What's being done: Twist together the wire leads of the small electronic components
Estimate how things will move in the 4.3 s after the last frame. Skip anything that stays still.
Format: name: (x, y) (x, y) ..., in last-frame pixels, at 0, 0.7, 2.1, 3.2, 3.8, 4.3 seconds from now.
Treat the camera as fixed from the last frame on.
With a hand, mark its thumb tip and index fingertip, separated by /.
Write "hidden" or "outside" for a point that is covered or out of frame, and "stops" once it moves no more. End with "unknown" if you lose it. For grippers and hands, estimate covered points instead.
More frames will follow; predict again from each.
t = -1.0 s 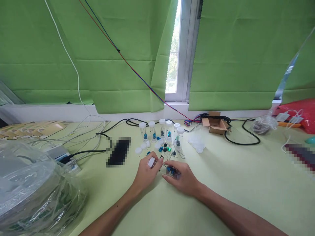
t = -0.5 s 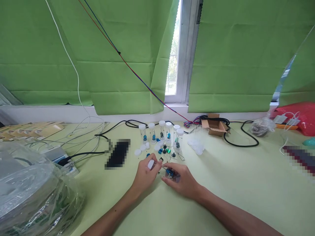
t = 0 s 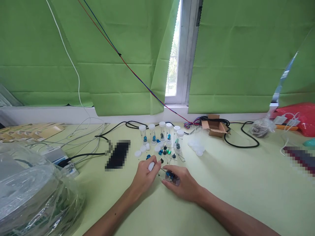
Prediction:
clear vial with blue component: (170, 176) (170, 172) (187, 144) (184, 141) stops
white vial cap: (151, 167) (160, 164) (189, 136) (184, 133) stops
left hand: (160, 161)/(155, 170) (165, 171)/(159, 156) (162, 165)/(165, 170) (164, 166)/(163, 175) (164, 167)/(163, 175) (164, 167)/(161, 177)
right hand: (165, 182)/(162, 169) (166, 176)/(163, 165) (183, 148)/(186, 143) (178, 148)/(183, 148) (182, 151)/(185, 143) (202, 140)/(206, 139)

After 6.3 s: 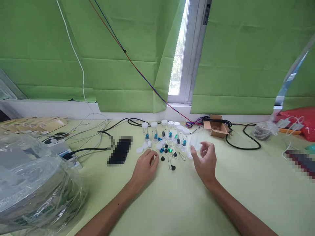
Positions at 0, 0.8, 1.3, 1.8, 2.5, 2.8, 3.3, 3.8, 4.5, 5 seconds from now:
left hand: (157, 156)/(159, 159) (160, 156)/(164, 151) (160, 156)/(162, 155) (159, 156)/(161, 158) (157, 154)/(159, 155) (158, 155)/(160, 157) stops
right hand: (192, 147)/(199, 145) (174, 169)/(173, 168) (174, 169)/(173, 167) (175, 164)/(174, 165) (162, 144)/(159, 140) (163, 144)/(160, 141) (164, 144)/(158, 141) (163, 143)/(157, 144) (170, 144)/(165, 144) (172, 144)/(167, 145)

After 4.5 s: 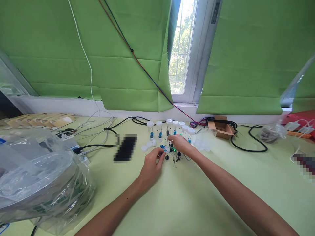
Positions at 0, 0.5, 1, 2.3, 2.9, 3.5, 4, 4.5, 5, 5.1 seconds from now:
small blue component: (164, 149) (165, 151) (165, 152) (163, 152) (164, 152) (166, 156) (168, 158) stops
left hand: (165, 154)/(166, 155) (165, 154)/(166, 155) (165, 154)/(166, 156) (165, 153)/(165, 153) (166, 150)/(167, 149) (167, 152)/(169, 153) (169, 153)/(171, 158) stops
right hand: (174, 142)/(169, 142) (176, 143)/(171, 144) (176, 144)/(172, 145) (174, 145)/(172, 144) (179, 147)/(176, 148) (179, 148)/(176, 150) stops

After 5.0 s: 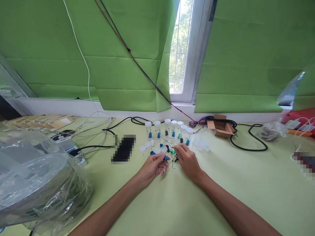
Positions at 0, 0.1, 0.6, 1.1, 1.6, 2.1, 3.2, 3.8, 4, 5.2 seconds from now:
small blue component: (166, 159) (166, 159) (165, 158) (167, 158) (171, 164) (170, 166) (145, 141) (145, 141) (146, 141) (147, 143)
thin metal pin: (171, 146) (171, 146) (170, 146) (170, 148) (169, 150) (168, 152) hidden hidden hidden hidden
left hand: (167, 154)/(169, 160) (167, 153)/(169, 160) (166, 152)/(168, 158) (168, 154)/(170, 158) (174, 166)/(175, 165) (175, 170)/(175, 166) (152, 143)/(149, 139) (149, 143)/(147, 138) (149, 144)/(148, 139) (150, 145)/(149, 140)
right hand: (176, 150)/(173, 151) (176, 150)/(173, 151) (175, 150)/(172, 151) (176, 151)/(171, 151) (174, 154)/(168, 153) (174, 156)/(167, 154) (158, 156)/(156, 153) (146, 152)/(143, 152) (146, 153)/(142, 153) (152, 147)/(151, 150)

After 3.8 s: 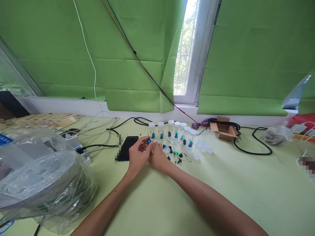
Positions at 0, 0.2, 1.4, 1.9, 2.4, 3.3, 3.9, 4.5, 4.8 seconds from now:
small blue component: (149, 141) (150, 142) (151, 143) (151, 143) (151, 143) (162, 152) (169, 162) (168, 158) (171, 160)
left hand: (153, 143)/(151, 138) (153, 144)/(152, 139) (154, 145)/(153, 141) (155, 145)/(153, 141) (155, 145)/(154, 141) (166, 154)/(166, 151) (173, 163)/(173, 162) (173, 160)/(171, 157) (176, 161)/(175, 159)
right hand: (149, 152)/(147, 152) (149, 153)/(145, 153) (155, 147)/(154, 150) (154, 147)/(153, 149) unknown

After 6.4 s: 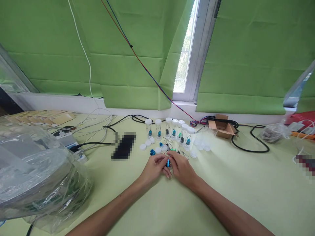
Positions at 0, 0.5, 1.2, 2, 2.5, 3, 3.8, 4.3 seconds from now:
small blue component: (168, 163) (168, 163) (168, 163) (168, 164) (169, 165) (170, 164) (162, 157) (163, 158)
left hand: (171, 156)/(172, 162) (172, 156)/(172, 162) (172, 156)/(171, 162) (172, 156)/(170, 163) (173, 159)/(171, 163) (173, 158)/(172, 161) (166, 152)/(165, 154) (166, 152)/(165, 155)
right hand: (171, 158)/(165, 156) (171, 157)/(165, 156) (172, 158)/(165, 154) (172, 159)/(165, 154) (172, 159)/(165, 154) (173, 158)/(166, 152) (171, 161)/(174, 161) (181, 167)/(174, 164)

